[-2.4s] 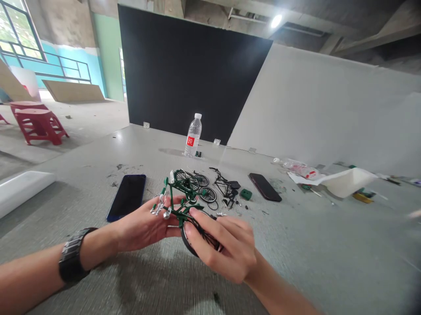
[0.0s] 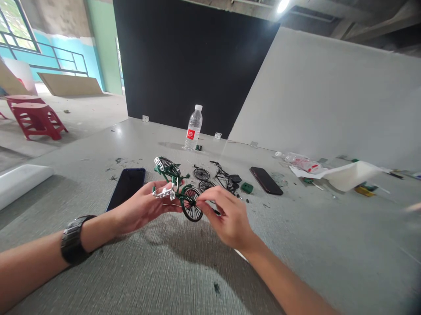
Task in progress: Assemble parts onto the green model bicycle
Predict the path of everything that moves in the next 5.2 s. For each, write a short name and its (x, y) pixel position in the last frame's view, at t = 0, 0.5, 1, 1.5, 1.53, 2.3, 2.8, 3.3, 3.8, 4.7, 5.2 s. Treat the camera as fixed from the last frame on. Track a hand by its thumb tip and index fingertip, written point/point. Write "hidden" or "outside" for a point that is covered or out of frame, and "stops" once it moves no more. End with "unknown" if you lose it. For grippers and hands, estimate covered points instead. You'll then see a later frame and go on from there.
green model bicycle: (176, 186) (159, 162) (149, 149) (140, 141) (140, 141) (152, 153) (170, 174) (172, 178) (176, 185) stops
thin silver metal rod: hidden hidden hidden hidden hidden hidden (223, 205) (225, 199) (209, 200) hidden hidden
left hand: (176, 185)/(181, 190) (159, 167)/(159, 165) (151, 152)/(153, 155) (143, 145)/(142, 147) (143, 145)/(143, 147) (154, 157)/(155, 159) (170, 179)/(170, 179) (171, 182)/(173, 179) (172, 184)/(178, 184) (173, 187)/(179, 183) (180, 194)/(184, 189)
right hand: (203, 201)/(200, 201) (212, 191)/(209, 191) (201, 174)/(200, 177) (159, 179)/(164, 179) (156, 181)/(162, 181) (210, 180)/(207, 184) (229, 201)/(225, 200) (227, 191)/(227, 196) (204, 198)/(199, 200) (201, 205)/(194, 205) (198, 203)/(191, 201)

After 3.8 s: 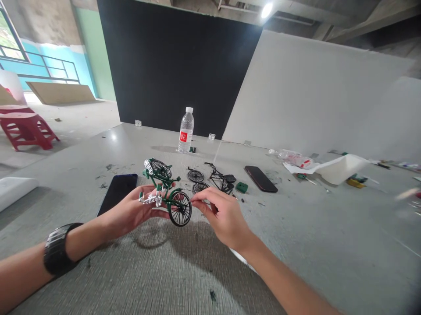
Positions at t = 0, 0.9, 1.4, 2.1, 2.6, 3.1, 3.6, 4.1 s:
left hand: (161, 189)/(169, 188) (162, 191)/(169, 187) (168, 198)/(174, 193) (169, 206)/(174, 195) (169, 208)/(175, 196) (170, 210)/(178, 195) (168, 211)/(178, 192) (167, 207)/(175, 193)
right hand: (195, 201)/(191, 203) (193, 208)/(185, 208) (188, 206)/(182, 205) (186, 207)/(183, 193) (186, 206)/(183, 195) (186, 208)/(184, 199) (185, 207)/(184, 200) (185, 204)/(187, 198)

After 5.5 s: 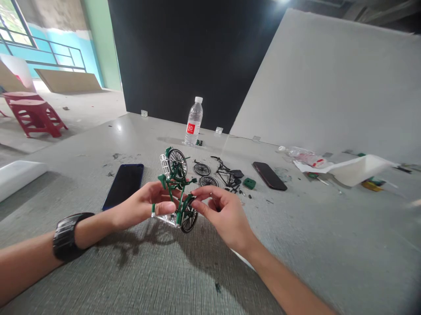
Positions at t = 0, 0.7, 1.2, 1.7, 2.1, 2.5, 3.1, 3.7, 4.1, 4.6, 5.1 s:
green model bicycle: (178, 189) (180, 192) (179, 196) (179, 197) (180, 198) (180, 198) (180, 198) (179, 199) (180, 200) (182, 201) (192, 188)
left hand: (176, 206)/(189, 182) (177, 211)/(190, 190) (177, 203)/(184, 197) (177, 203)/(182, 197) (176, 204)/(184, 196) (174, 209)/(185, 198) (174, 208)/(185, 200) (174, 204)/(182, 197) (174, 201)/(186, 198) (179, 207)/(190, 203) (175, 200)/(187, 182)
right hand: (192, 201)/(191, 196) (189, 205)/(190, 197) (186, 205)/(185, 203) (186, 207)/(185, 202) (185, 208)/(187, 205) (187, 206)/(188, 208) (186, 205)/(181, 206) (187, 206)/(182, 206) (185, 208)/(179, 197) (183, 213)/(178, 213) (193, 197)/(190, 199)

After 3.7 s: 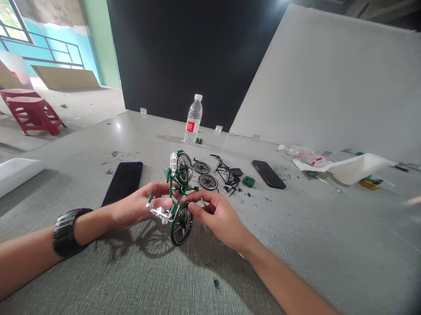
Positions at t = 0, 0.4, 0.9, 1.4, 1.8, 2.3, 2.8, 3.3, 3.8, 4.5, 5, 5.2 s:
green model bicycle: (179, 196) (179, 197) (182, 198) (191, 185) (192, 183) (190, 183) (189, 184) (189, 184) (189, 184) (189, 185) (190, 181) (192, 173)
thin silver metal rod: (203, 202) hidden hidden hidden hidden hidden hidden (193, 223) stops
left hand: (174, 201)/(182, 194) (173, 198)/(186, 195) (178, 204)/(189, 200) (175, 197)/(187, 180) (186, 205)/(191, 189) (182, 198)/(188, 188) (181, 195)/(187, 188) (180, 195)/(185, 188) (181, 194)/(186, 187) (180, 196)/(185, 188) (181, 189)/(183, 187) (182, 177)/(184, 176)
right hand: (186, 203)/(182, 204) (184, 205)/(179, 194) (183, 210)/(177, 210) (193, 194)/(189, 196) (187, 198)/(185, 197) (186, 199)/(187, 198) (193, 191)/(190, 191) (195, 190)/(191, 192) unknown

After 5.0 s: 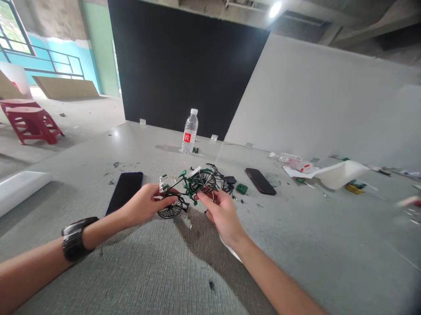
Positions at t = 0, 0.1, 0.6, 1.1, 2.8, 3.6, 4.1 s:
green model bicycle: (187, 190) (188, 183) (192, 157) (192, 161) stops
left hand: (178, 198)/(180, 195) (179, 187)/(181, 185) (186, 159)/(184, 157) (185, 161)/(184, 157) (183, 162)/(182, 158) (186, 163)/(185, 160) (186, 163)/(185, 160)
right hand: (198, 191)/(196, 194) (199, 182)/(199, 184) (200, 156)/(201, 154) (202, 166)/(204, 163) (205, 164)/(207, 161) (202, 161)/(204, 160) unknown

